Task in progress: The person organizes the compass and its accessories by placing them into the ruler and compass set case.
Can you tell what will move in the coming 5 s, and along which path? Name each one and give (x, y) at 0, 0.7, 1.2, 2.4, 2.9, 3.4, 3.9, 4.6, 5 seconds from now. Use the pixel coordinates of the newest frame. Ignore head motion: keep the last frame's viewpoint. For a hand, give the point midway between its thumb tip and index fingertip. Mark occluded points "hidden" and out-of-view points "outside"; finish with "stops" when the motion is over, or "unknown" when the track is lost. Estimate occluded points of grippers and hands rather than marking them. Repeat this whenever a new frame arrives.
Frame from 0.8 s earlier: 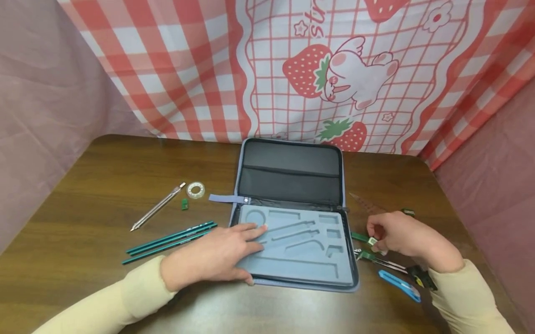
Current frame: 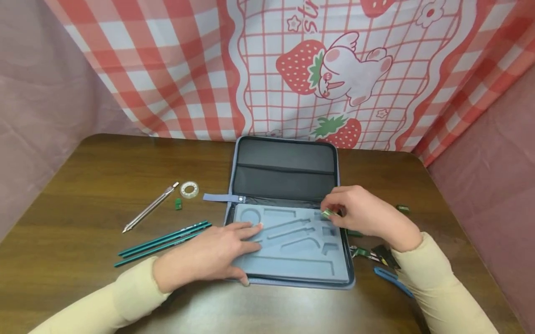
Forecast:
flat green lead case: (354, 233) (354, 233) (354, 233) (351, 223) (317, 205) (301, 210) (286, 214) stops
right hand: (332, 216) (324, 219) (351, 226) (354, 225) (319, 211) (286, 216) (288, 212) (356, 212) (371, 250)

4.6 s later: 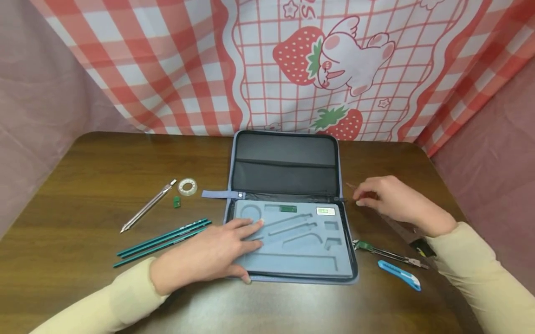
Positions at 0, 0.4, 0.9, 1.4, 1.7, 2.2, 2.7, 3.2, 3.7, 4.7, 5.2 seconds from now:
green angled compass attachment: (364, 245) (364, 245) (364, 245) (366, 272) (350, 242) (334, 231) (328, 236) (329, 240) stops
blue utility knife: (399, 275) (399, 275) (399, 275) (399, 275) (399, 275) (399, 275) (399, 275) (399, 275) (399, 275) (394, 272) (384, 259)
right hand: (359, 206) (374, 245) (374, 270) (366, 282) (351, 251) (336, 237) (338, 248) (338, 244) (336, 242) (403, 276) (389, 264)

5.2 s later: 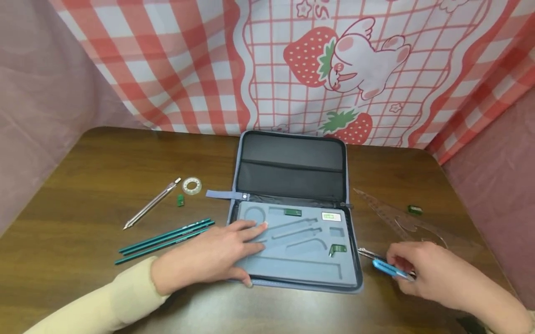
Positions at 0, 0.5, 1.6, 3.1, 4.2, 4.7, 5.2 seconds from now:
blue utility knife: (392, 270) (322, 247) (308, 249) stops
green pencil sharpener: (415, 210) (415, 210) hidden (336, 231) stops
silver metal compass: (372, 255) (372, 255) (372, 255) (372, 255) (372, 255) (372, 255) (399, 266)
right hand: (396, 275) (325, 246) (392, 196) (340, 234) (343, 233) (369, 236) (386, 260)

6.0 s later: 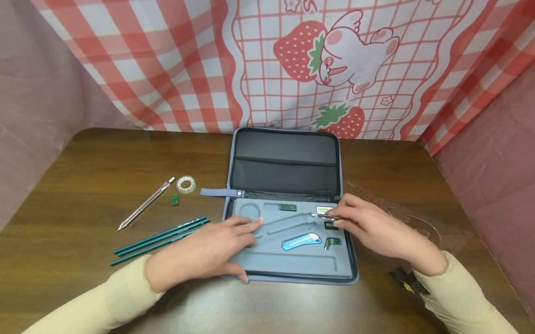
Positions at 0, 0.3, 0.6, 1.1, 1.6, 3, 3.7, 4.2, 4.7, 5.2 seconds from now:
silver metal compass: (333, 217) (296, 229) (274, 233) (273, 236) (274, 235) (283, 233) stops
teal pencil: (160, 235) (160, 235) (160, 235) (160, 235) (160, 235) (160, 235) (172, 239) (174, 243) (230, 223) (290, 244)
left hand: (257, 259) (261, 248) (257, 253) (260, 248) (260, 256) (198, 220) (189, 236) (192, 240) (249, 222) (308, 243)
right hand: (335, 222) (297, 228) (279, 232) (281, 234) (283, 231) (334, 229) stops

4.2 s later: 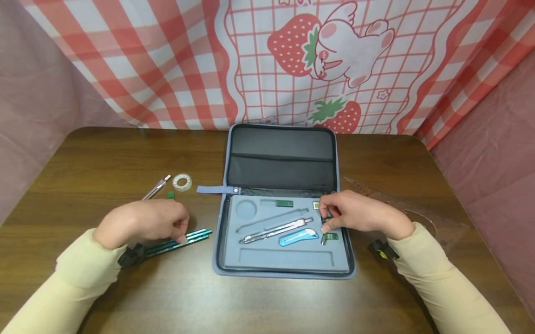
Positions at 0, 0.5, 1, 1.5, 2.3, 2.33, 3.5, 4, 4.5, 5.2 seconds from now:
teal pencil: (170, 241) (224, 221) (286, 240) (291, 250) (287, 253) stops
teal pencil: (170, 245) (170, 245) hidden hidden hidden hidden (193, 232) (286, 233) (288, 257) (287, 258)
left hand: (188, 238) (245, 219) (304, 239) (296, 254) (267, 235) (260, 235) (203, 235) (284, 243) (282, 258) (233, 234)

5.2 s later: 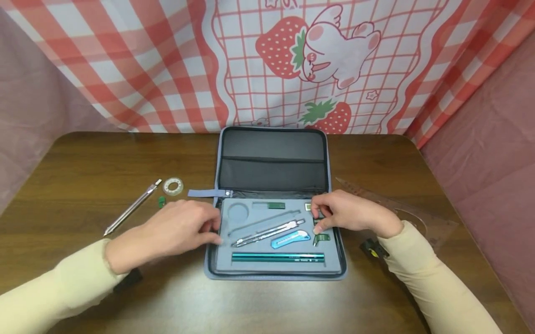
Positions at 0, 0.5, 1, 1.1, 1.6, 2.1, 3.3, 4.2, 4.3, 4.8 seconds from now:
teal pencil: hidden (172, 247) (227, 225) (248, 222) (288, 252) (285, 265) (278, 264) stops
small green plastic cap: (161, 201) (161, 201) (161, 201) (161, 201) (161, 201) (161, 201) hidden (201, 198) (223, 196) (258, 199)
left hand: (224, 237) (177, 249) (235, 228) (259, 225) (301, 253) (287, 263) (195, 193) (208, 200) (225, 198) (266, 204)

